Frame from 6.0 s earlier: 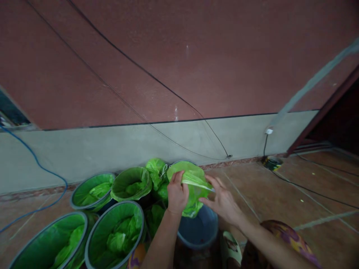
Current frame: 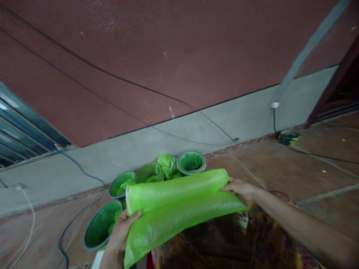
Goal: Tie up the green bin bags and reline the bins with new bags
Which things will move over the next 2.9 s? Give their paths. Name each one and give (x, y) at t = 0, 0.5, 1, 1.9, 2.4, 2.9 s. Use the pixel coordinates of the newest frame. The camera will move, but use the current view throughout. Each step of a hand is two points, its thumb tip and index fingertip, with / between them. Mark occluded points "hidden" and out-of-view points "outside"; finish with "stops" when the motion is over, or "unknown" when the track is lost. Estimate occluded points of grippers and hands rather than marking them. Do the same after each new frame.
green plastic bin bag: (179, 207) (183, 197) (181, 194) (203, 193) (204, 190) (205, 189)
left hand: (145, 213)/(143, 207) (141, 210)/(140, 209) (137, 196)/(139, 197) (201, 193)/(202, 191) (184, 191)/(186, 190) (184, 182)/(186, 178)
right hand: (221, 191)/(216, 186) (228, 180)/(225, 181) unknown

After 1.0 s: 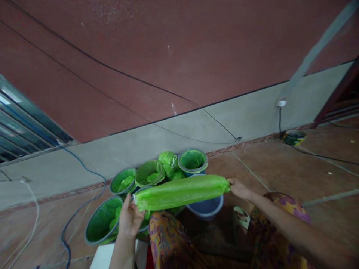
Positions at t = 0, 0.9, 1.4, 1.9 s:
green plastic bin bag: (182, 193) (204, 192) (206, 189) (206, 188)
left hand: (137, 194)/(140, 194) (202, 192)/(203, 190) (185, 190)/(187, 188) (185, 180)/(187, 176)

